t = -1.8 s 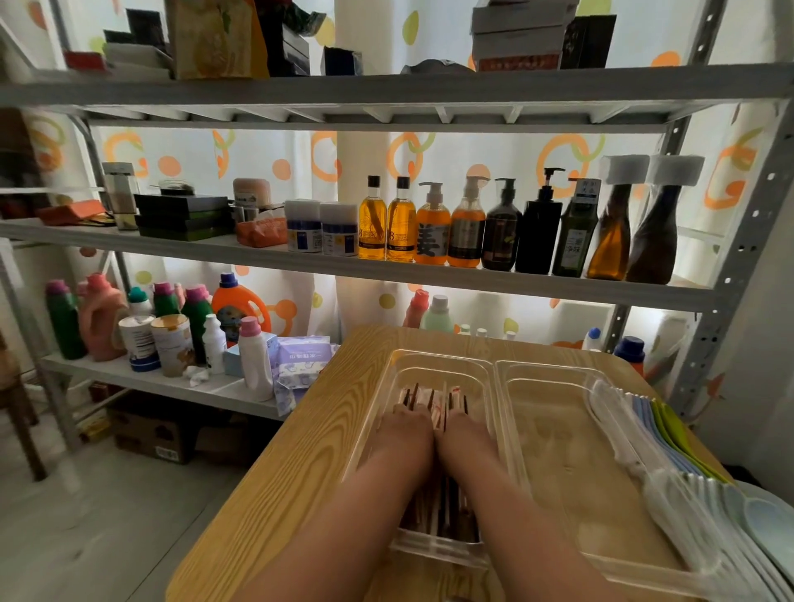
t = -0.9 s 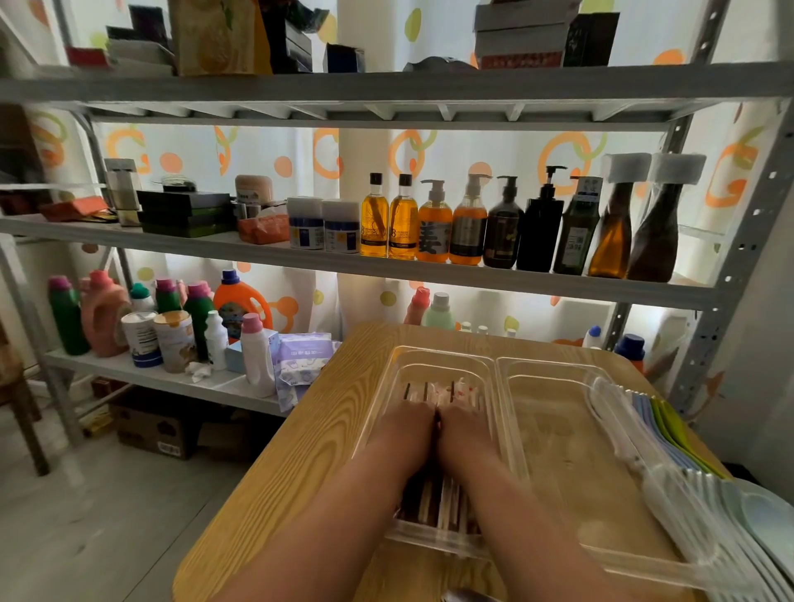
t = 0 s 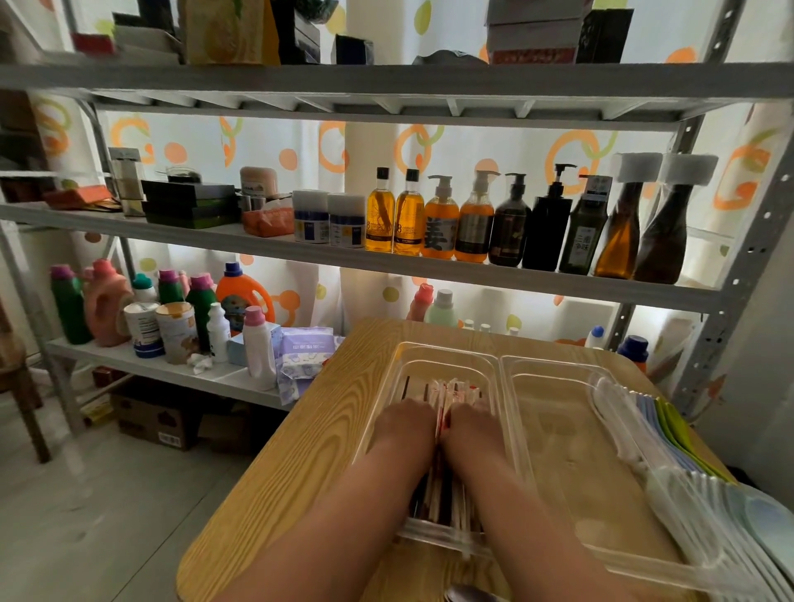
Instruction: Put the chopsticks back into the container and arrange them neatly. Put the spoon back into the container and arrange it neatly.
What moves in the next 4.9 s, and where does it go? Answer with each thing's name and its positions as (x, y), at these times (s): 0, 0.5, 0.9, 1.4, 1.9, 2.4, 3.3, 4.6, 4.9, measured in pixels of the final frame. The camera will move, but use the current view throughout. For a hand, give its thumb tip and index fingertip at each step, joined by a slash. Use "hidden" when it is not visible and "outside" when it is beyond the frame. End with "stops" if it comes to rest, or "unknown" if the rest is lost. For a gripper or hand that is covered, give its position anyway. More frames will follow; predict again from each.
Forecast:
bundle of chopsticks: (439, 454) (440, 454) (437, 456) (433, 459) (435, 458) (447, 454) (424, 438) stops
left hand: (416, 413)/(417, 412) (419, 412)/(420, 400) (414, 415)/(417, 408) (415, 414)/(415, 412) (422, 425)/(424, 424) (437, 414)/(438, 409) (627, 422)/(616, 421) (598, 452)/(595, 444) (597, 449)/(592, 444)
right hand: (456, 417)/(449, 416) (458, 403)/(452, 397) (447, 412)/(443, 412) (441, 422)/(436, 417) (453, 412)/(441, 417) (466, 403)/(451, 403) (681, 420)/(681, 436) (672, 452)/(687, 444) (666, 450)/(683, 439)

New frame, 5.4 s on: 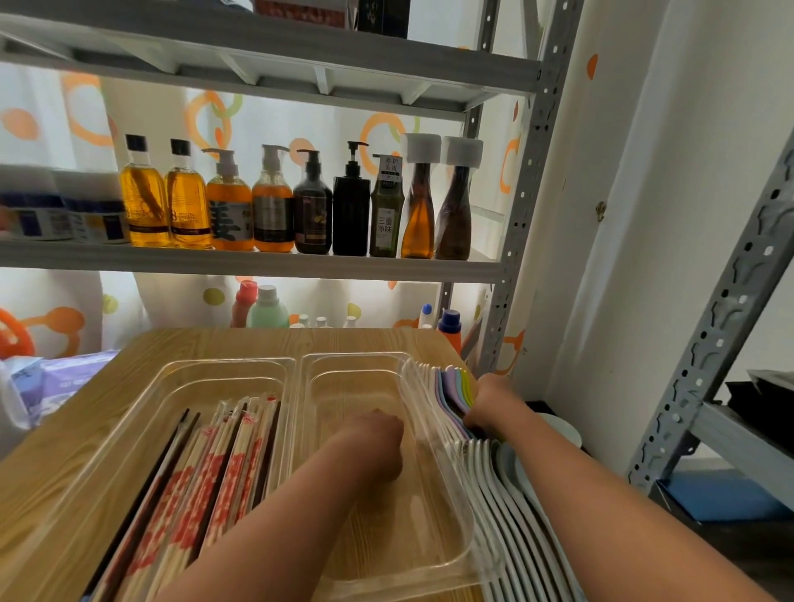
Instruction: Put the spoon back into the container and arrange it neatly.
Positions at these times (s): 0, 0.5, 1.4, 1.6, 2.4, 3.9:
stack of green, blue and purple spoons: (464, 397) (468, 386) (339, 419) (317, 426) (308, 451) (320, 474)
left hand: (395, 442)/(395, 434) (401, 409)/(401, 405) (319, 398)/(318, 381) (321, 400)/(311, 390) (319, 401)/(313, 388) (396, 410)/(394, 399)
right hand: (461, 417)/(475, 398) (464, 401)/(476, 390) (333, 414)/(353, 408) (322, 431)/(339, 404) (336, 423)/(333, 426) (443, 416)/(457, 405)

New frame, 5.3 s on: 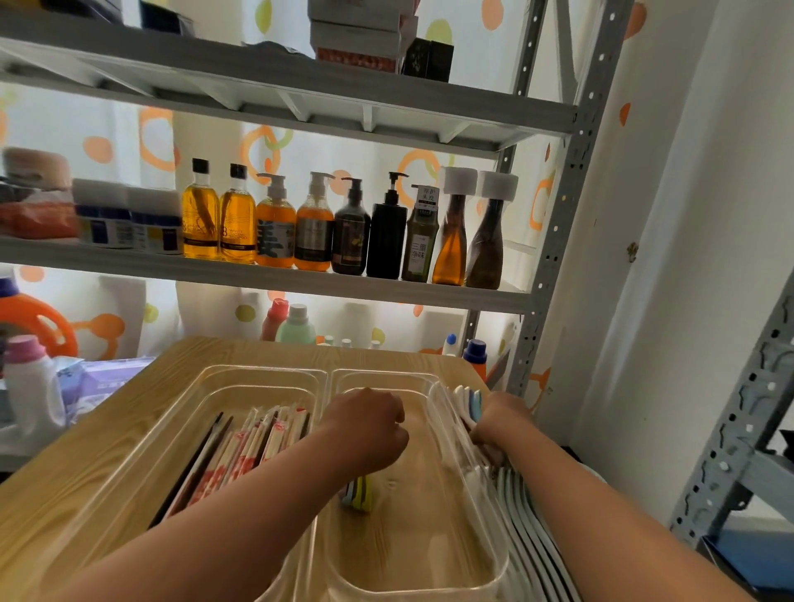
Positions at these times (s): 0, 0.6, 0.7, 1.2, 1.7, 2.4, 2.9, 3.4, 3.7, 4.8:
stack of green, blue and purple spoons: (357, 478) (357, 478) (357, 478) (357, 478) (345, 445) (335, 445) (340, 446) (345, 444) (345, 446) (357, 453)
stack of teal, lilac and white spoons: (474, 422) (479, 422) (478, 421) (488, 378) (390, 437) (380, 445) (381, 448) (381, 450) (381, 451) (390, 464)
left hand: (408, 419)/(407, 406) (414, 422)/(414, 407) (412, 421)/(412, 406) (382, 420)/(380, 406) (368, 446)/(375, 423) (384, 486)/(384, 462) (384, 479)/(389, 448) (380, 467)/(375, 459) (381, 458)/(368, 460) (422, 426)/(423, 411)
right hand: (470, 428)/(482, 417) (472, 448)/(481, 413) (470, 443)/(479, 417) (461, 392)/(474, 387) (374, 443)/(385, 432) (389, 445)/(387, 442) (389, 451)/(389, 447) (391, 450)/(385, 446) (389, 451)/(380, 450) (466, 437)/(482, 430)

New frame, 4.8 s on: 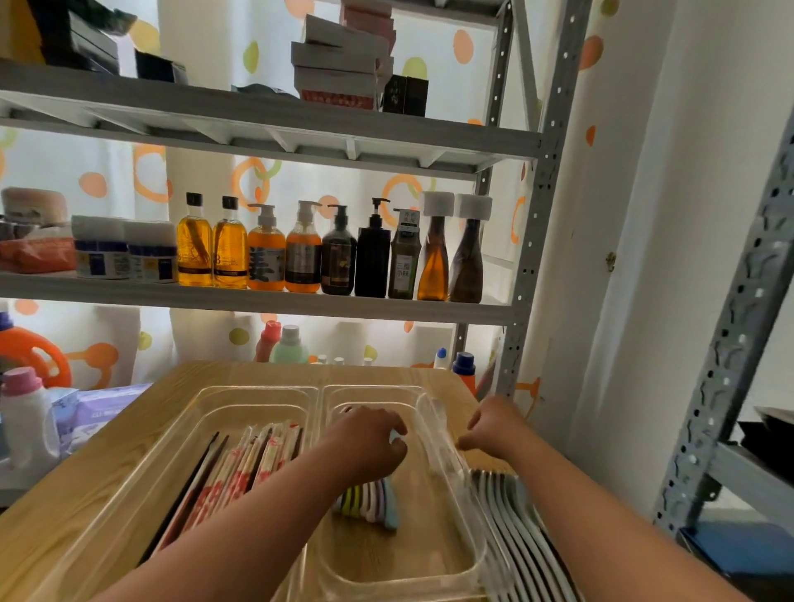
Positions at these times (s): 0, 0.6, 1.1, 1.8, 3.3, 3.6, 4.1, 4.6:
stack of green, blue and purple spoons: (351, 478) (351, 478) (351, 478) (351, 478) (351, 478) (344, 454) (342, 445) (345, 443)
stack of teal, lilac and white spoons: (381, 482) (381, 482) (381, 482) (381, 482) (381, 482) (377, 460) (369, 452) (379, 446)
stack of small white spoons: (438, 437) (439, 436) (437, 432) (438, 427) (403, 430) (397, 450) (396, 454) (409, 446)
left hand: (407, 434)/(409, 420) (404, 445)/(408, 426) (407, 452)/(410, 432) (402, 445)/(406, 425) (378, 453)/(383, 432) (377, 458)/(383, 438) (387, 471)/(390, 434) (381, 492)/(385, 472)
right hand: (452, 443)/(466, 436) (438, 446)/(449, 446) (438, 444)/(448, 441) (449, 428)/(454, 432) (401, 441)/(409, 429) (399, 464)/(405, 450) (406, 437)/(405, 442) (407, 449)/(408, 444)

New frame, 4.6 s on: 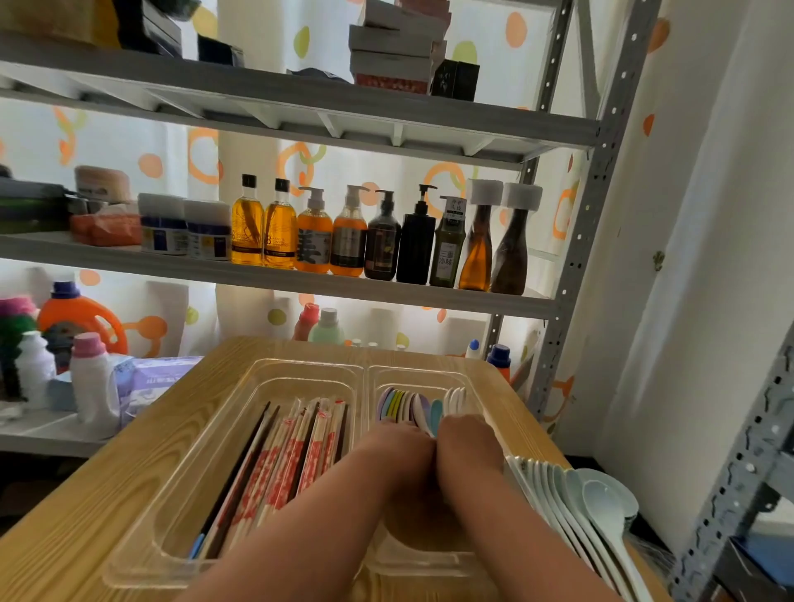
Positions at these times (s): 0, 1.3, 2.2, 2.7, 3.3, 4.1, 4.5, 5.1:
stack of teal, lilac and white spoons: (427, 426) (425, 424) (411, 420) stops
left hand: (426, 470)/(428, 452) (455, 525)/(469, 463) (454, 475)/(435, 439) (450, 472)/(441, 426) (445, 469)/(437, 446) (459, 457)/(439, 437) (455, 462)/(448, 427) (441, 476)/(441, 448)
right hand: (452, 431)/(451, 427) (457, 415)/(470, 379) (444, 429)/(450, 415) (447, 427)/(444, 431) (446, 425)/(442, 420) (440, 426)/(437, 407) (450, 422)/(442, 407) (443, 433)/(439, 412)

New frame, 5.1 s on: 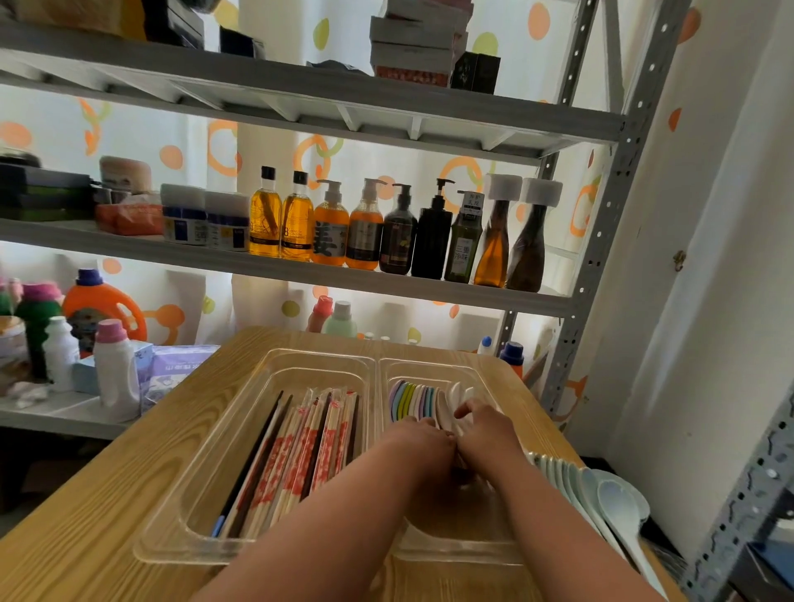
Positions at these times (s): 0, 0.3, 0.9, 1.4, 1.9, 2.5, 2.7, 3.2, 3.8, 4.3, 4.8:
stack of small white spoons: (455, 421) (454, 424) (452, 426) (450, 426) (448, 426) (446, 425) (448, 423) (465, 446) stops
stack of large pale blue spoons: (594, 506) (594, 506) (594, 506) (594, 506) (594, 506) (594, 506) (594, 506) (594, 506) (594, 506) (594, 506) (603, 576)
left hand: (454, 470)/(455, 442) (461, 488)/(469, 438) (470, 475)/(453, 426) (461, 471)/(458, 424) (466, 473)/(460, 427) (444, 473)/(445, 460) (459, 479)/(457, 460) (497, 423)/(489, 407) (615, 502)/(595, 478) (607, 508)/(596, 483) (606, 509)/(593, 482)
right hand: (457, 428)/(453, 406) (463, 430)/(457, 408) (457, 428)/(457, 405) (460, 420)/(453, 410) (459, 440)/(451, 406) (443, 427)/(451, 399) (451, 420)/(451, 393) (524, 411)/(504, 396) (663, 539)/(680, 556) (589, 548)/(631, 551) (586, 556)/(615, 547)

